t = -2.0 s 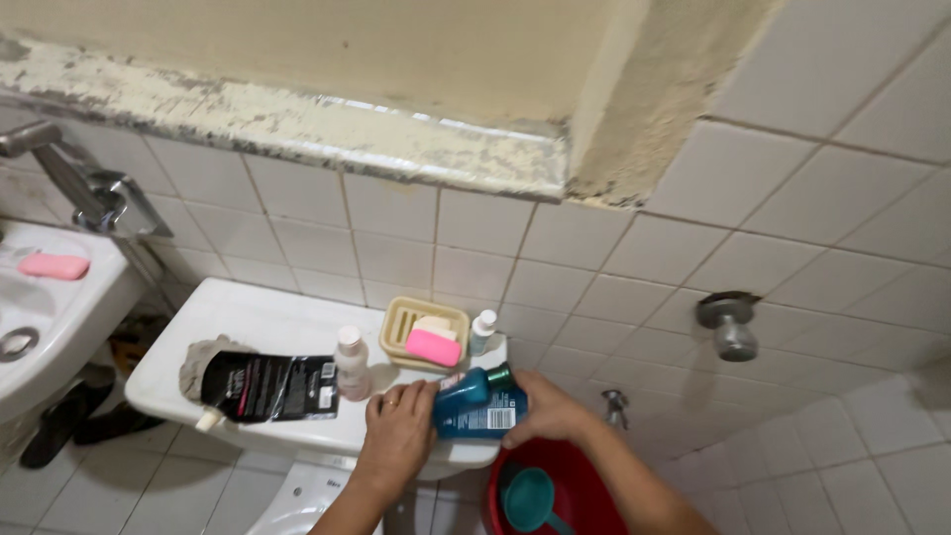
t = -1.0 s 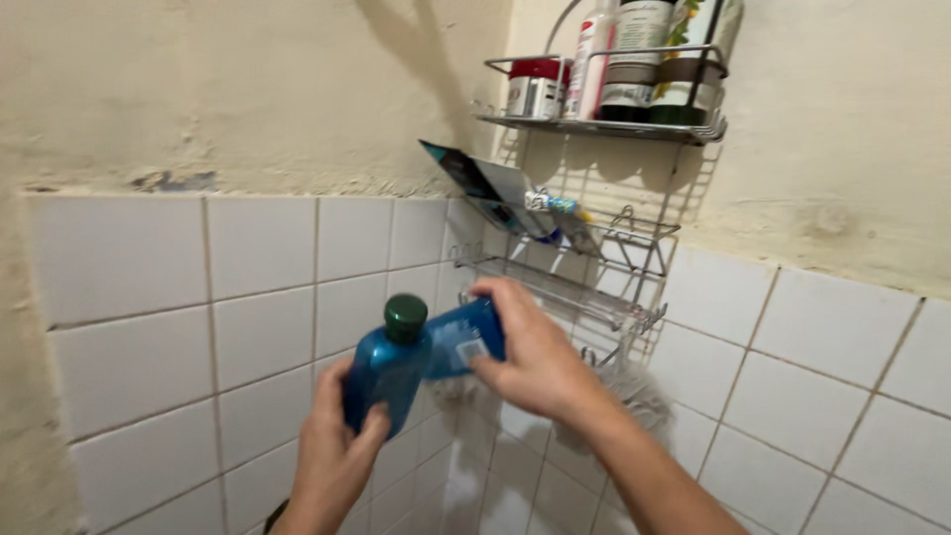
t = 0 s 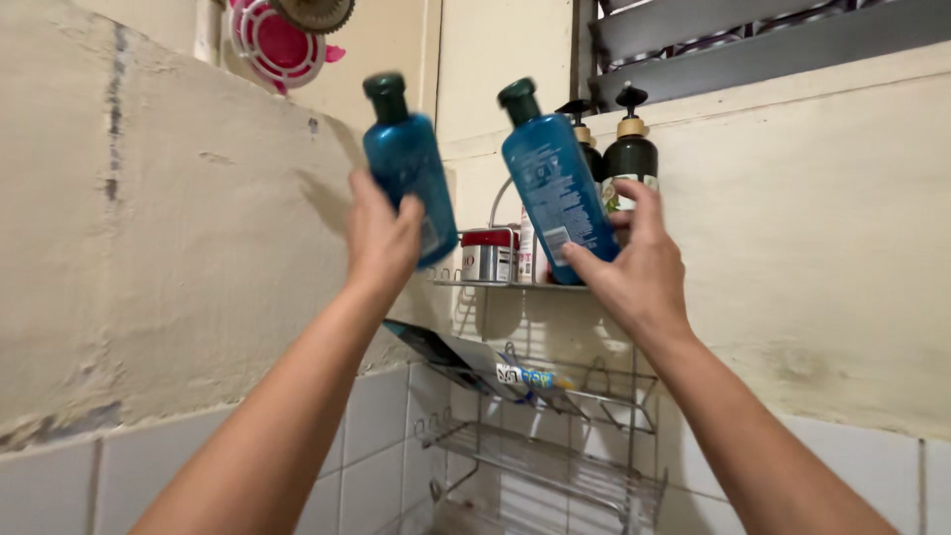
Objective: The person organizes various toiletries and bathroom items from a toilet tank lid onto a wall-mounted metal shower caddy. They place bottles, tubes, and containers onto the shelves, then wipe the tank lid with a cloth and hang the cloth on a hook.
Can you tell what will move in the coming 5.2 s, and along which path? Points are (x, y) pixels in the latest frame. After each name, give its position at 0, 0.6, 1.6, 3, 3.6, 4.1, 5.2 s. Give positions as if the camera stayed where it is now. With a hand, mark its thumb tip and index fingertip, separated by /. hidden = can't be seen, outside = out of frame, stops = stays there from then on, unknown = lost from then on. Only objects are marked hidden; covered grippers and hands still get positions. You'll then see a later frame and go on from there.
blue bottle with green cap: (554, 186) (535, 178) (576, 226) (555, 360) (579, 372) (575, 367) (568, 383)
blue bottle with green cap: (409, 175) (467, 154) (443, 154) (482, 270) (579, 278) (618, 322) (570, 297)
left hand: (409, 194)/(379, 177) (457, 174)/(444, 159) (455, 181)/(433, 136) (483, 306)/(487, 266) (556, 348)/(543, 289) (559, 348)/(595, 327) (606, 345)/(571, 271)
right hand: (571, 251)/(621, 194) (535, 229)/(575, 193) (598, 260)/(624, 210) (536, 385)/(538, 292) (581, 297)/(600, 262) (597, 335)/(628, 288) (611, 328)/(603, 366)

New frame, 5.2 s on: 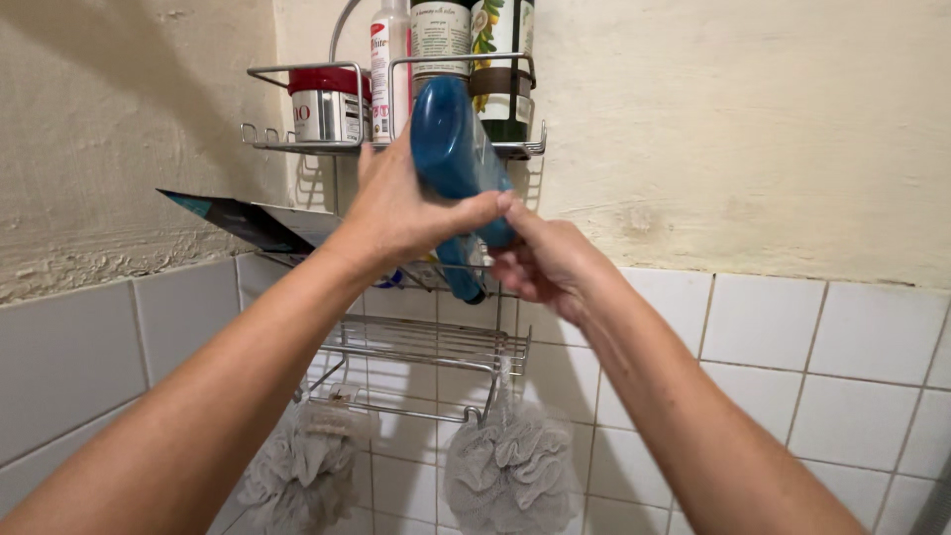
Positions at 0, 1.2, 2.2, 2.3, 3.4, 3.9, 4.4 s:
blue bottle with green cap: (461, 267) (452, 252) (455, 251) (456, 249) (455, 244) stops
blue bottle with green cap: (458, 160) (489, 232) (492, 244) (493, 243) (493, 239) (494, 240) (492, 231)
left hand: (503, 214)/(458, 126) (454, 253)/(467, 166) (459, 266)/(468, 159) (459, 265)/(471, 160) (452, 265)/(471, 157) (444, 263)/(463, 141) (452, 260)/(472, 176)
right hand: (507, 199)/(499, 244) (487, 277)/(504, 194) (485, 271)/(495, 160) (482, 271)/(494, 162) (483, 267)/(490, 171) (486, 274)/(511, 167) (487, 269)/(492, 176)

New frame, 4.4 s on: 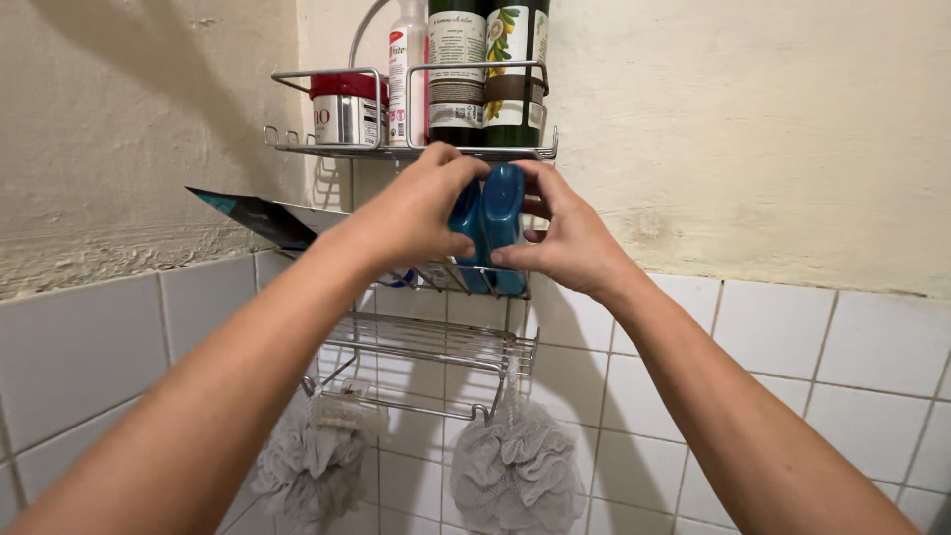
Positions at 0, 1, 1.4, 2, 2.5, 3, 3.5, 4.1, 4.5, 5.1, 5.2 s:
blue bottle with green cap: (470, 235) (471, 248) (456, 248) (487, 282) (487, 282) (487, 282) (487, 282) (471, 258) (480, 173) (369, 121) (379, 122)
blue bottle with green cap: (504, 226) (513, 241) (544, 124) (548, 191) (513, 236) (503, 250) (506, 268) (505, 260) (515, 255) (506, 260) (506, 260)
left hand: (464, 254)/(485, 171) (470, 258)/(474, 167) (482, 262)/(473, 125) (503, 208)/(473, 164) (530, 205)/(493, 191) (530, 201)/(493, 185) (529, 183)/(489, 174) (465, 209)/(451, 169) (452, 119)/(440, 45) (307, 51)/(301, 39) (306, 48)/(310, 66)
right hand: (498, 263)/(505, 172) (490, 244)/(514, 164) (520, 145)/(582, 17) (625, 159)/(576, 185) (529, 246)/(532, 199) (510, 262)/(508, 196) (492, 274)/(499, 210) (485, 266)/(507, 200) (488, 272)/(526, 184) (459, 243)/(491, 151) (475, 191)/(502, 116)

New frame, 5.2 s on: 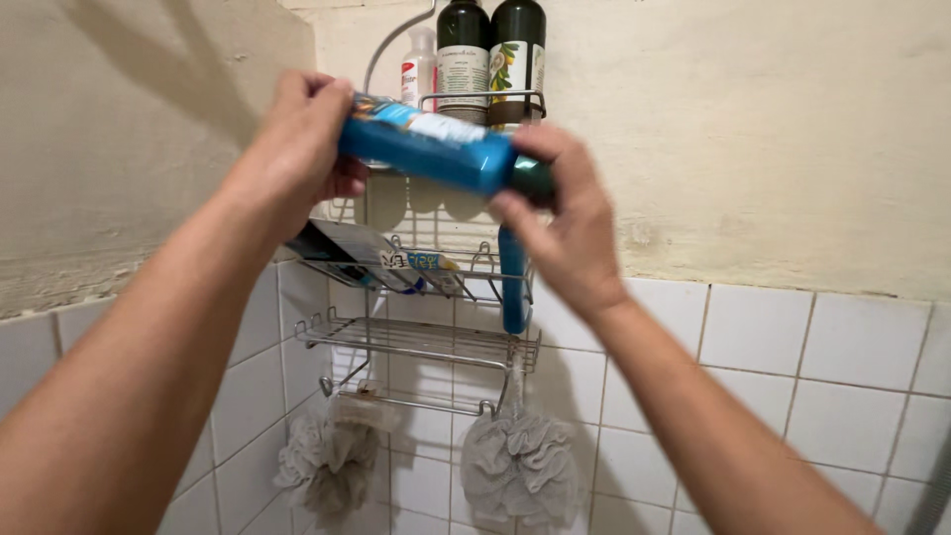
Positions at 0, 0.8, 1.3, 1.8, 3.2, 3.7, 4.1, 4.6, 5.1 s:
blue bottle with green cap: (431, 146) (439, 165) (457, 239) (455, 244) (462, 249) (473, 240) (474, 243) (461, 242) (463, 241)
blue bottle with green cap: (513, 270) (513, 270) (513, 270) (513, 270) (507, 260) (515, 255) (510, 251) (502, 255) (499, 255)
left hand: (344, 80)/(343, 93) (474, 241)/(452, 202) (471, 245)/(448, 207) (479, 242)/(454, 216) (480, 223)/(443, 198) (486, 197)/(452, 186) (485, 206)/(454, 190) (479, 221)/(447, 186) (474, 197)/(446, 182)
right hand: (488, 201)/(512, 138) (489, 143)/(466, 121) (478, 207)/(457, 189) (477, 205)/(453, 186) (486, 259)/(514, 207) (501, 263)/(510, 205) (493, 262)/(504, 193) (487, 273)/(505, 192) (488, 268)/(491, 203)

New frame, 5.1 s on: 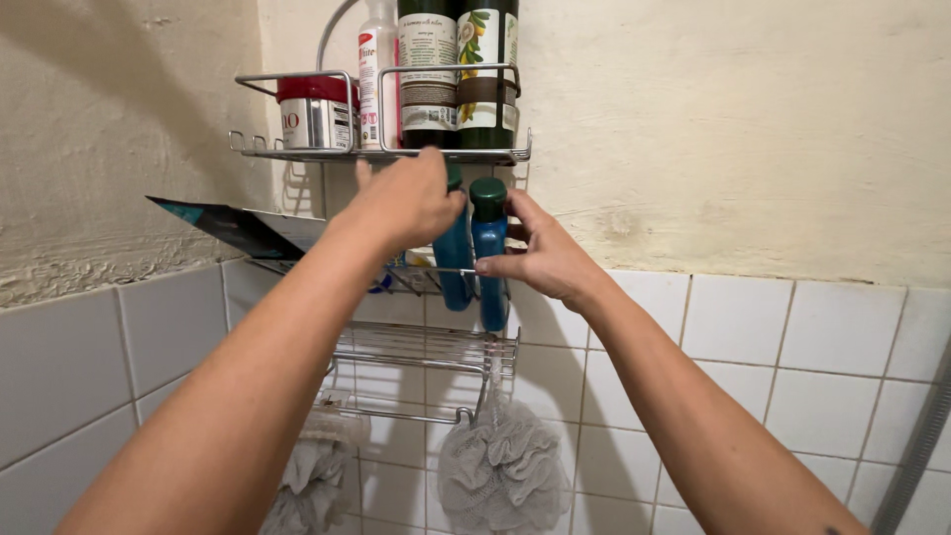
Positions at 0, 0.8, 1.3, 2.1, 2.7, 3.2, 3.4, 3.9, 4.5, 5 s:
blue bottle with green cap: (490, 256) (501, 240) (498, 237) (491, 238) (491, 238) (490, 257) (489, 257) (497, 263) stops
left hand: (461, 191)/(429, 174) (458, 165)/(422, 154) (477, 172)/(436, 163) (462, 227)/(440, 192) (452, 229)/(431, 187) (466, 224)/(434, 175) (464, 224)/(436, 176) (445, 161)/(405, 147) (399, 250)/(404, 248) (382, 262)/(397, 223)
right hand: (478, 269)/(479, 197) (496, 239)/(498, 180) (491, 239)/(488, 182) (490, 256)/(477, 177) (486, 265)/(481, 180) (477, 270)/(482, 191) (475, 270)/(481, 193) (501, 206)/(524, 159) (486, 191)/(498, 149) (493, 192)/(508, 147)

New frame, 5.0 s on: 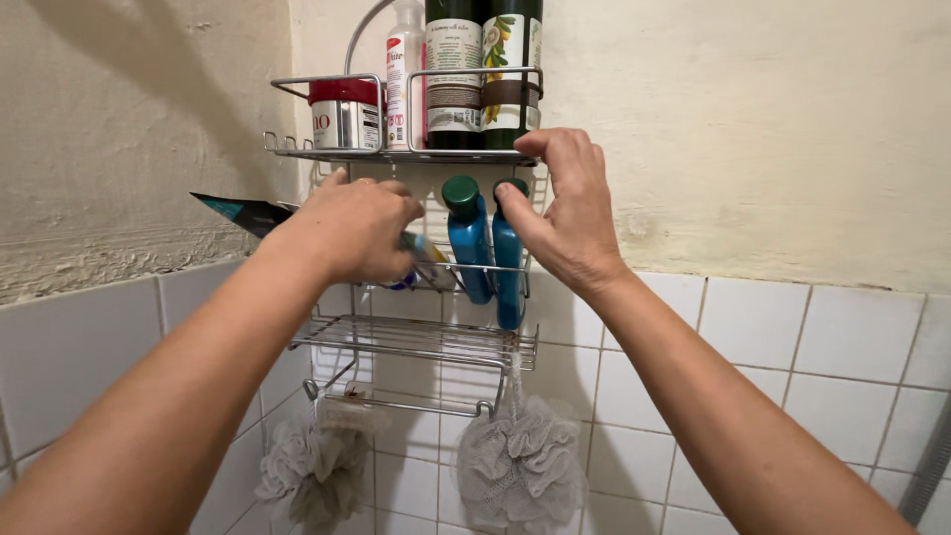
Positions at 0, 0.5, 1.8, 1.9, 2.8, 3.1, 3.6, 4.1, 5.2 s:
blue bottle with green cap: (470, 244) (475, 244) (451, 221) stops
blue bottle with green cap: (510, 260) (512, 255) (496, 230) stops
black tube with teal corner: (253, 217) (253, 217) (285, 232) (283, 228) (251, 204) (262, 212) (301, 255) (316, 259) (264, 189)
white tube with blue cap: (335, 227) (335, 227) (326, 240) (335, 235) (311, 227) (308, 228) (339, 239) (341, 235) (300, 186)
small tube with blue and yellow print: (423, 256) (429, 259) (429, 259) (429, 259) (429, 259) (429, 259) (429, 259) (414, 242) (393, 214)
left hand: (401, 257)/(416, 221) (475, 218)/(478, 158) (297, 245)/(267, 194) (304, 231)/(280, 202) (246, 215)/(268, 192) (252, 209)/(263, 197) (313, 199)/(288, 153) (317, 204)/(311, 165) (361, 218)/(361, 203)
right hand: (508, 191)/(523, 148) (500, 215)/(539, 149) (346, 235)/(348, 220) (354, 214)/(342, 207) (288, 183)/(278, 181) (280, 180)/(273, 178) (315, 188)/(313, 142) (396, 219)/(402, 222) (390, 202)/(377, 167)

